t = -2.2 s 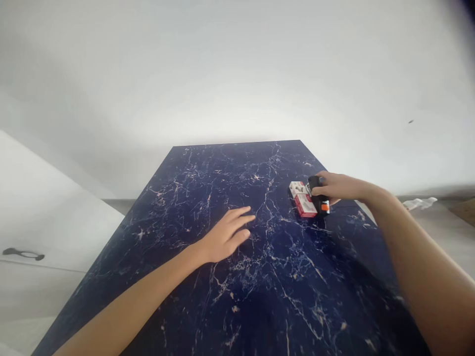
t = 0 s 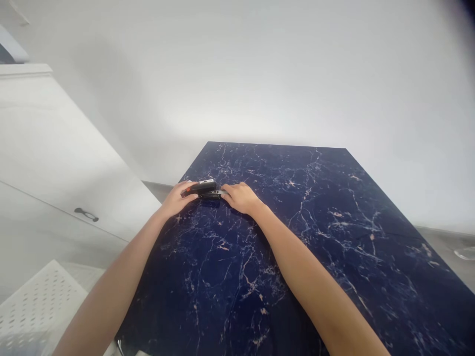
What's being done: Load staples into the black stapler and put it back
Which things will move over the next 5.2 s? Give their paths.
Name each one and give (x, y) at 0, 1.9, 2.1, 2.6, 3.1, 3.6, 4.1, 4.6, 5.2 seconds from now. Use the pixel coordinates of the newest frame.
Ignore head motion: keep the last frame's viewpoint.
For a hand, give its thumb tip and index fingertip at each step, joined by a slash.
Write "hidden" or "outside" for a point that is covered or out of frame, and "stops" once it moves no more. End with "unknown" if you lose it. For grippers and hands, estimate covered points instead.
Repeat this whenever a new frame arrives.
left hand: (197, 194)/(198, 183) (198, 193)/(198, 184) (199, 193)/(197, 185) (187, 195)/(191, 186) (202, 196)/(205, 190) (211, 199)/(215, 198) (282, 237)/(287, 208) (274, 232)/(279, 212) (274, 231)/(281, 212)
right hand: (222, 194)/(220, 191) (221, 195)/(218, 185) (221, 195)/(219, 188) (215, 198)/(212, 192) (219, 196)/(214, 181) (228, 202)/(223, 188) (277, 246)/(270, 218) (277, 244)/(264, 219) (277, 243)/(264, 220)

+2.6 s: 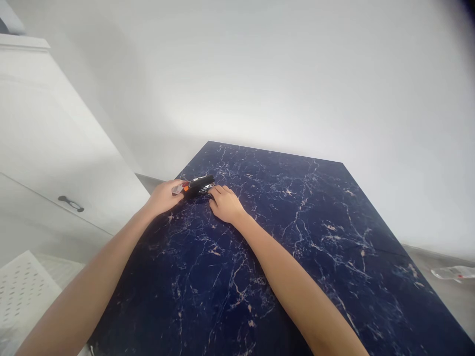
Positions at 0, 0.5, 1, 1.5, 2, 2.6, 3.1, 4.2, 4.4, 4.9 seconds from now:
left hand: (182, 194)/(188, 185) (198, 197)/(202, 191) (207, 200)/(212, 199) (278, 247)/(285, 218) (269, 240)/(276, 220) (269, 240)/(278, 220) (270, 238)/(278, 220) (271, 239)/(280, 221) (270, 239)/(280, 221) (251, 222)/(261, 206)
right hand: (212, 199)/(208, 193) (216, 197)/(212, 182) (225, 205)/(222, 191) (272, 256)/(267, 226) (271, 254)/(261, 227) (272, 253)/(261, 227) stops

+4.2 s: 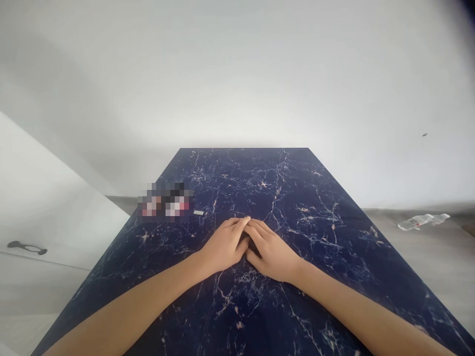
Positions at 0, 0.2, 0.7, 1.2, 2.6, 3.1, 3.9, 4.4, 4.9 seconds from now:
black stapler with orange button: (173, 194) (173, 194) (173, 194) (171, 195) (236, 228) (239, 232) (235, 238) (233, 240) (234, 246)
red and white staple box: (177, 207) (177, 207) (177, 207) (176, 207) (219, 268) (224, 281) stops
small white box with a stapler picture: hidden hidden hidden hidden (245, 225) (255, 240) stops
silver strip of staples: (198, 213) (198, 213) (198, 213) (198, 213) (198, 213) (198, 213) (259, 280) (264, 276) (276, 258)
left hand: (248, 237)/(254, 217) (247, 236)/(254, 216) (226, 224)/(233, 207) (167, 209)/(161, 194) (231, 242)/(232, 211) (232, 238)/(236, 223) (233, 247)/(238, 232) (231, 247)/(238, 235) (230, 252)/(239, 241)
right hand: (251, 248)/(235, 226) (250, 247)/(235, 226) (249, 247)/(237, 226) (247, 247)/(236, 234) (255, 233)/(255, 231) (265, 239)/(265, 237) (267, 289)/(260, 292) (269, 278)/(272, 280) (282, 259)/(283, 258)

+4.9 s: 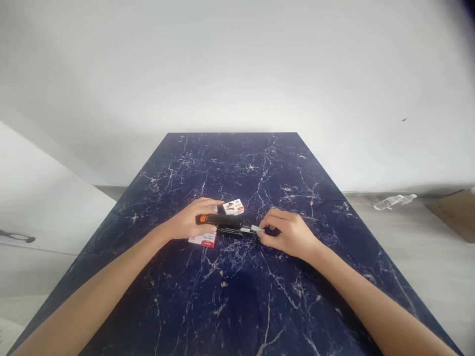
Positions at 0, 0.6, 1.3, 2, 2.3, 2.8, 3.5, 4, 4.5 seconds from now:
black stapler with orange button: (220, 222) (221, 221) (222, 221) (225, 225) (234, 223) stops
silver strip of staples: (257, 229) (252, 229) (249, 227) (246, 228) (244, 233) (240, 235) (249, 227) stops
left hand: (216, 227)/(224, 217) (217, 226)/(222, 218) (217, 226)/(223, 215) (227, 235)/(231, 218) (236, 244)/(244, 244) (235, 242)/(243, 243) (232, 229)/(240, 222) (235, 230)/(241, 218) (235, 228)/(238, 214)
right hand: (262, 230)/(263, 230) (256, 230)/(257, 229) (253, 225)/(251, 229) (250, 230)/(244, 228) (245, 241)/(240, 242) (246, 241)/(238, 237) (257, 230)/(250, 231) (255, 234)/(248, 236) (257, 232)/(260, 230)

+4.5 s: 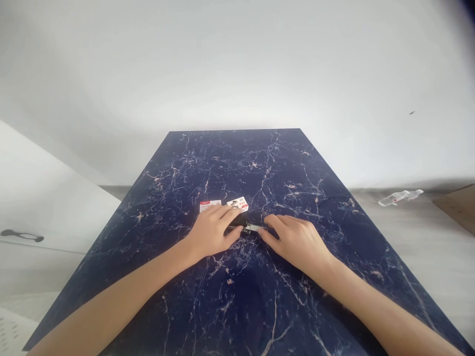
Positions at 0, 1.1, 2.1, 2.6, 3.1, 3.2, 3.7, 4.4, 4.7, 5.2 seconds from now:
black stapler with orange button: (240, 223) (243, 226) (248, 231) stops
red and white staple box: (211, 244) (211, 244) (230, 239) (228, 227) (237, 239) (237, 239) (237, 239) (237, 239) (237, 239) hidden
red and white staple box: (210, 205) (210, 205) (210, 205) (210, 205) (216, 204) (214, 203) (212, 235) (229, 222) (236, 239) (236, 237)
left hand: (240, 226)/(243, 212) (246, 243)/(250, 207) (240, 249)/(247, 213) (232, 236)/(238, 207) (230, 222)/(233, 207) (225, 219)/(228, 204) (209, 245)/(232, 221) (231, 236)/(237, 213) (237, 257)/(247, 226) (238, 228)/(238, 220)
right hand: (263, 229)/(266, 227) (251, 235)/(248, 227) (257, 232)/(248, 229) stops

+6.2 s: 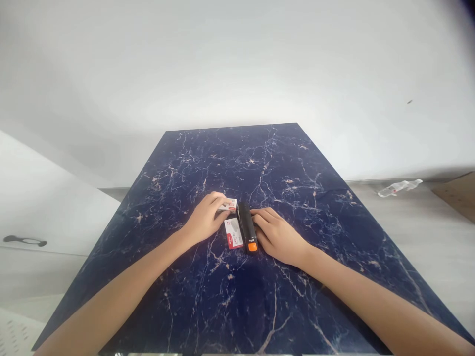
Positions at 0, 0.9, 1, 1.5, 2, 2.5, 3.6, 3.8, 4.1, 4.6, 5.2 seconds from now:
black stapler with orange button: (247, 226) (247, 226) (247, 226) (247, 226) (247, 226) (304, 182) (331, 170) (333, 171) stops
red and white staple box: (234, 232) (234, 232) (234, 232) (234, 232) (235, 233) (294, 194) (319, 181) stops
small white box with a stapler picture: (229, 205) (230, 209) (230, 209) (231, 211) (232, 211) (288, 179) (313, 168) stops
left hand: (229, 210)/(233, 203) (228, 208)/(233, 206) (228, 210)/(232, 204) (237, 261)/(238, 199) (236, 258)/(236, 197) (297, 214)/(294, 166) (323, 196)/(315, 159) (324, 197)/(314, 160) (320, 190)/(309, 163) (250, 212)/(256, 202) (199, 202)/(199, 193)
right hand: (257, 228)/(249, 227) (256, 227)/(249, 226) (256, 227)/(249, 227) (257, 229)/(250, 227) (258, 229)/(250, 227) (305, 180)/(303, 173) (336, 166)/(331, 162) (345, 164)/(330, 161) (361, 170)/(347, 167) (299, 189)/(292, 183) (270, 202)/(264, 196)

